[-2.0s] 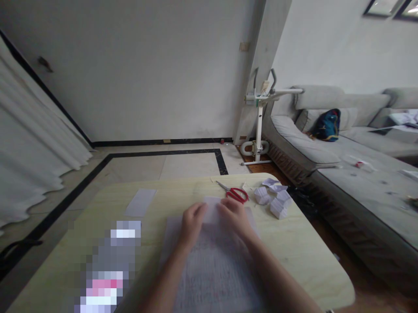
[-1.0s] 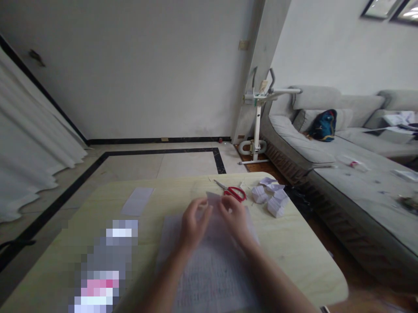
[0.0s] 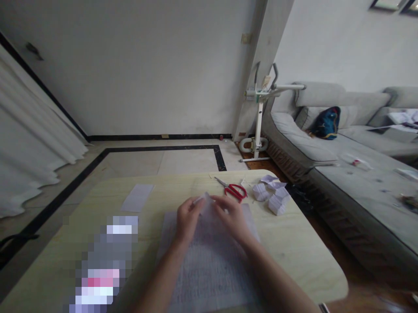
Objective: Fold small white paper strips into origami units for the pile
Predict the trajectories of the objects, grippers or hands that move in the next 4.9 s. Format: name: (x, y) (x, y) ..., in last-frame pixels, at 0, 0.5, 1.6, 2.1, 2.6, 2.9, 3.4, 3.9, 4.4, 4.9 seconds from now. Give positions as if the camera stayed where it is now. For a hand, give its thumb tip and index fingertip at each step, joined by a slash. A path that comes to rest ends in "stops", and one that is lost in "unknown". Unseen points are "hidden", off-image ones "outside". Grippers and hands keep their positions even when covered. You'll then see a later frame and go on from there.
left hand: (204, 200)/(205, 201) (205, 200)/(204, 197) (202, 199)/(203, 207) (203, 200)/(204, 205) (203, 199)/(204, 204) (204, 200)/(205, 208) (204, 199)/(201, 196) (204, 200)/(206, 205) (210, 204)/(212, 206) (201, 198)/(204, 197)
right hand: (216, 205)/(210, 198) (219, 203)/(214, 198) (213, 204)/(214, 210) (213, 205)/(214, 211) (211, 205)/(214, 214) (213, 204)/(214, 211) (216, 202)/(214, 203) (217, 206)/(215, 194) (217, 208)/(212, 200) (216, 209)/(207, 199)

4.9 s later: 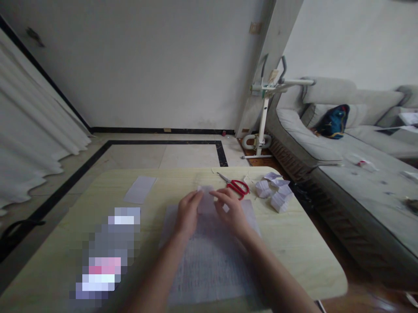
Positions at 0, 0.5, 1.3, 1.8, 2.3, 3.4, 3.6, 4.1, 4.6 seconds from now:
small white paper strip: (207, 198) (215, 197) (214, 203) (214, 205) (215, 198) stops
left hand: (204, 192)/(207, 192) (213, 197)/(214, 200) (210, 198)/(212, 202) (211, 197)/(212, 201) (216, 201)/(217, 194) (215, 199)/(216, 196) (212, 197)/(213, 196) stops
right hand: (218, 204)/(210, 194) (221, 194)/(221, 198) (220, 196)/(220, 198) (221, 202)/(215, 200) (220, 195)/(221, 198) (219, 196)/(217, 200) stops

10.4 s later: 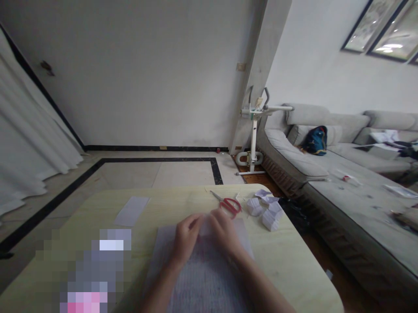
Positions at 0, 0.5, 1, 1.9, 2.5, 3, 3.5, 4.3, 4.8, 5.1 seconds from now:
left hand: (203, 217)/(206, 216) (205, 218)/(207, 217) (206, 218)/(207, 225) (203, 217)/(203, 227) (204, 219)/(203, 228) (205, 220)/(204, 226) (208, 221)/(207, 228) (204, 217)/(204, 220) (205, 217)/(205, 220) (207, 219)/(207, 220)

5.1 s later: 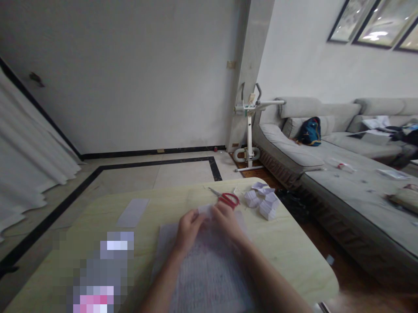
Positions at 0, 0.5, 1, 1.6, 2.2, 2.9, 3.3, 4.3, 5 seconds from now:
small white paper strip: (206, 213) (205, 215) (205, 213) (206, 213) (206, 214) (204, 211) (208, 215) (208, 221) (208, 223)
left hand: (206, 213)/(207, 214) (208, 214)/(208, 215) (202, 211)/(202, 216) (205, 213)/(203, 223) (204, 213)/(203, 221) (200, 210)/(199, 203) (204, 211)/(205, 211) (208, 216)/(210, 221) (208, 217)/(209, 226)

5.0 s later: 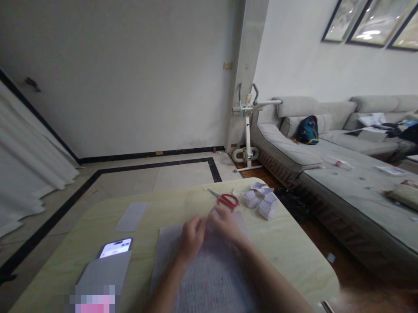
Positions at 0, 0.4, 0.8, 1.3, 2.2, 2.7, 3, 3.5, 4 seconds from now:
small white paper strip: (207, 225) (207, 224) (206, 222) (204, 220) (206, 216) (207, 215) (206, 214) (200, 215) (201, 216)
left hand: (207, 219)/(209, 228) (204, 217)/(206, 224) (203, 216)/(204, 224) (202, 216)/(203, 220) (206, 218)/(206, 208) (206, 217)/(207, 210) (202, 216)/(205, 210) (189, 212)/(191, 204) (198, 213)/(197, 210)

